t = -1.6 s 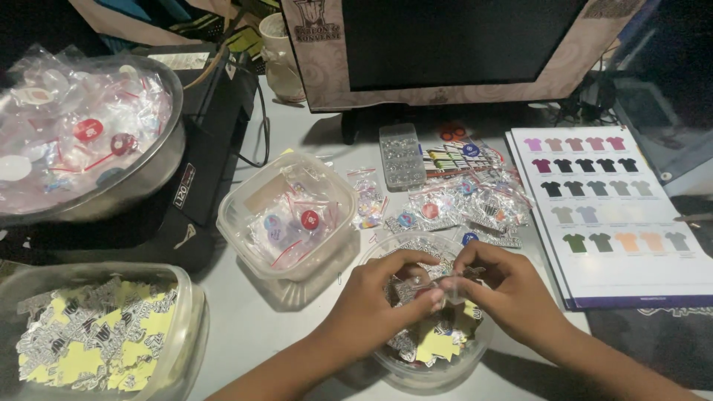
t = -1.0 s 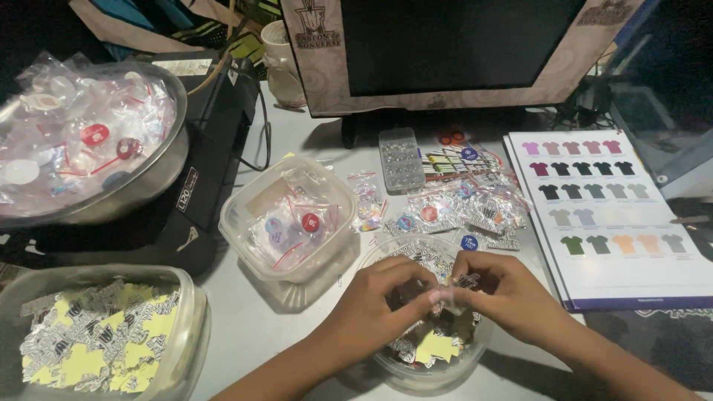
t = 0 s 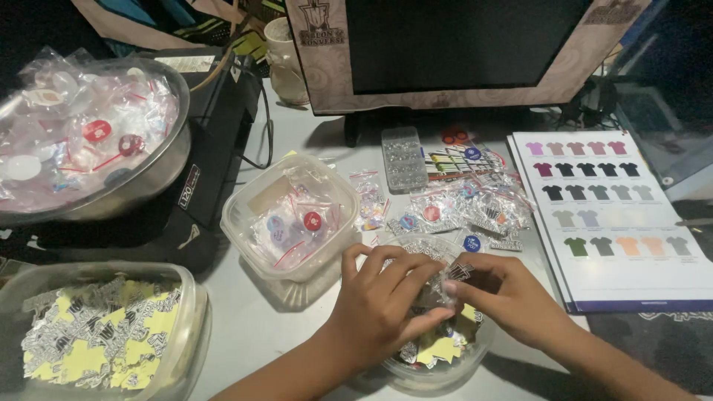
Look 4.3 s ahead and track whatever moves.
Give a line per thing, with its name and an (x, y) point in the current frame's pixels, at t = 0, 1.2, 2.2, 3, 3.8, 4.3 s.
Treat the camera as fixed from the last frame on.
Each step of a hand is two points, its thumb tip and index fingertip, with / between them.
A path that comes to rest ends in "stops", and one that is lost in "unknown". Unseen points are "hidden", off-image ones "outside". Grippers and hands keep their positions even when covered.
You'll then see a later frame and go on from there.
left hand: (454, 307)/(439, 265) (456, 304)/(437, 269) (422, 287)/(427, 260) (429, 285)/(425, 267) (424, 280)/(424, 273) (431, 287)/(427, 268)
right hand: (443, 284)/(454, 298) (453, 288)/(449, 285) (454, 283)/(445, 281) (444, 296)/(451, 291) (454, 289)/(446, 273) (446, 297)/(460, 291)

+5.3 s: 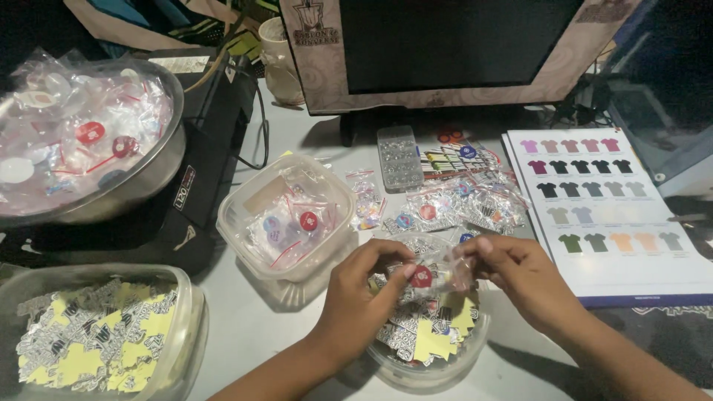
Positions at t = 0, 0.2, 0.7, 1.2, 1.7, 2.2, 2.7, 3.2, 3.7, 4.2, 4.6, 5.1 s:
small zip bag with red pin: (429, 276) (424, 269) (503, 217) (484, 245) stops
small zip bag with red pin: (309, 221) (309, 221) (309, 221) (309, 221) (309, 221) (309, 221) (309, 221) (344, 235) (386, 252) (434, 271) (438, 259) (449, 277)
left hand: (411, 268)/(410, 260) (408, 265)/(406, 257) (411, 272)/(409, 258) (357, 260)/(344, 243) (197, 349)/(173, 344) (178, 377)/(185, 357) (265, 296)/(225, 254) (320, 207)/(302, 224) (275, 206)/(285, 201) (440, 270)/(442, 270) (437, 263)/(418, 262) (460, 288)/(458, 253)
right hand: (469, 253)/(450, 258) (454, 277)/(449, 257) (539, 197)/(529, 190) (520, 206)/(527, 178) (483, 263)/(490, 246) (486, 250)/(493, 232) (483, 253)/(485, 232) (483, 254)/(475, 239) (480, 258)/(478, 238) (460, 291)/(454, 267) (464, 264)/(460, 270) (461, 271)/(463, 276)

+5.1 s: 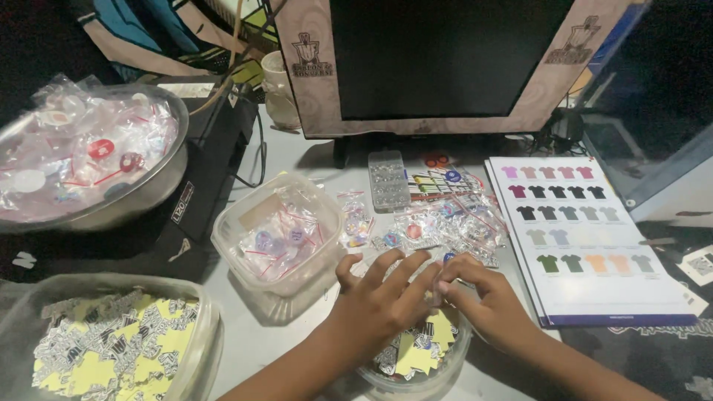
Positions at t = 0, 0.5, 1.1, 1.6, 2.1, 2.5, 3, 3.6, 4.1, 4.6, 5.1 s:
small zip bag with red pin: (429, 292) (423, 290) (418, 284) (419, 288) (412, 275) (408, 274) (410, 279) (419, 286) stops
yellow-backed logo sticker: hidden hidden hidden hidden (440, 315) (436, 296) (445, 292) (446, 284) (436, 284) stops
left hand: (436, 300)/(435, 267) (433, 306)/(427, 263) (420, 299)/(424, 264) (427, 304)/(424, 272) (416, 283)/(407, 258) (410, 282)/(402, 254) (413, 294)/(414, 262) (418, 304)/(419, 268) (416, 299)/(417, 264) (416, 297)/(419, 266) (421, 302)/(420, 268)
right hand: (441, 286)/(443, 291) (438, 286)/(434, 293) (437, 297)/(434, 290) (442, 312)/(433, 294) (433, 324)/(437, 297) (435, 300)/(433, 295) (448, 278)/(440, 280) (454, 274)/(452, 261) (444, 285)/(437, 272) (445, 279)/(430, 274) (445, 283)/(437, 270)

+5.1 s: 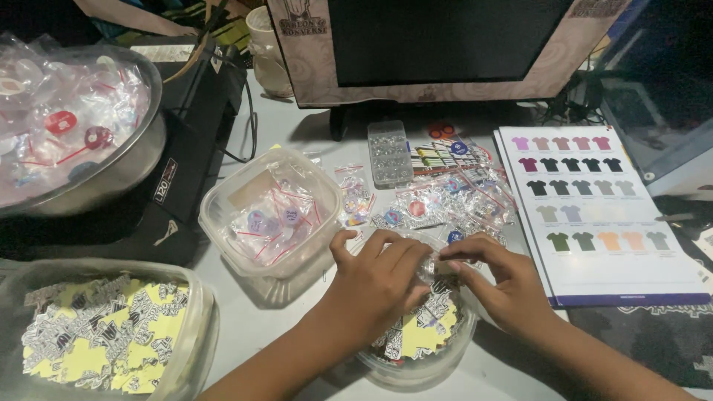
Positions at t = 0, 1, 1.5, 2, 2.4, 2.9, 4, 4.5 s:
small zip bag with red pin: (427, 270) (420, 273) (438, 287) (446, 284) (448, 291) (442, 283) (417, 256) (426, 256)
yellow-backed logo sticker: (442, 270) (436, 271) (448, 283) hidden hidden hidden hidden hidden
left hand: (425, 287)/(426, 252) (432, 292)/(431, 256) (443, 307)/(445, 268) (445, 291)/(445, 261) (453, 304)/(450, 262) (445, 295)/(441, 258) (422, 268)/(419, 231) (424, 272)/(418, 236)
right hand: (452, 267)/(443, 253) (446, 279)/(444, 254) (452, 279)/(453, 278) (451, 271)/(457, 275) (448, 283)/(448, 280) (452, 280)/(458, 284) (431, 293)/(446, 267) (456, 261)/(466, 259)

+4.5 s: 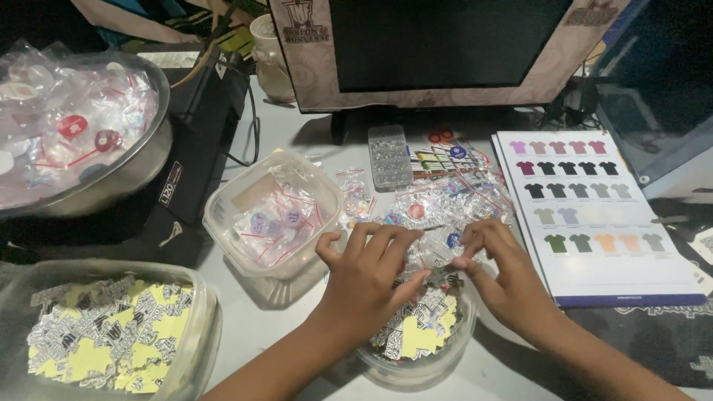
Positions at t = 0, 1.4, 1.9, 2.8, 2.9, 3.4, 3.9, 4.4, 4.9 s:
small zip bag with red pin: (426, 256) (445, 286) (453, 297) (440, 282) (439, 280) (444, 283) (442, 285) (448, 285) (449, 294)
black-and-white logo sticker: (446, 271) (460, 270) (467, 281) hidden hidden hidden hidden hidden hidden
left hand: (424, 271)/(418, 237) (455, 298)/(449, 257) (466, 312)/(455, 268) (425, 275)/(426, 274) (425, 275)/(425, 272) (431, 281)/(432, 271) (428, 277)/(423, 279) (441, 284)/(439, 279) (440, 282)/(437, 285)
right hand: (456, 261)/(465, 260) (450, 280)/(443, 270) (447, 287)/(462, 287) (449, 278)/(449, 273) (450, 276)/(447, 269) (446, 283)/(453, 281) (443, 289)/(445, 283) (444, 284)/(451, 281) (439, 300)/(450, 291)

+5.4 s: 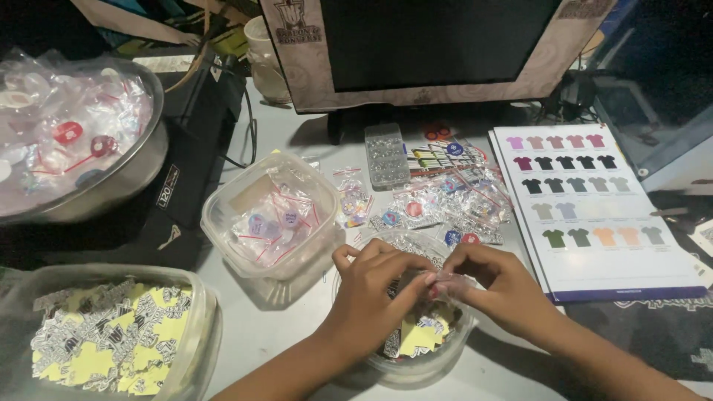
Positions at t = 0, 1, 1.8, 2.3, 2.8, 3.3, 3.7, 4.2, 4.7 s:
small zip bag with red pin: (440, 286) (430, 272) (503, 226) (496, 251) stops
small zip bag with purple pin: (291, 219) (291, 219) hidden hidden hidden (384, 247) (386, 298) (383, 312) (380, 312)
left hand: (432, 278)/(434, 278) (425, 272)/(423, 268) (273, 194)/(296, 196) (296, 220)/(293, 219) (273, 217)/(291, 213) (369, 247)/(372, 242) (361, 291)/(370, 291) (377, 299)/(372, 304) (379, 297)/(376, 304)
right hand: (440, 286)/(445, 280) (450, 279)/(441, 273) (492, 228)/(498, 205) (483, 262)/(489, 236) (489, 257)/(500, 228) (415, 255)/(413, 231) (400, 307)/(398, 301) (397, 318)/(404, 307) (393, 326)/(397, 311)

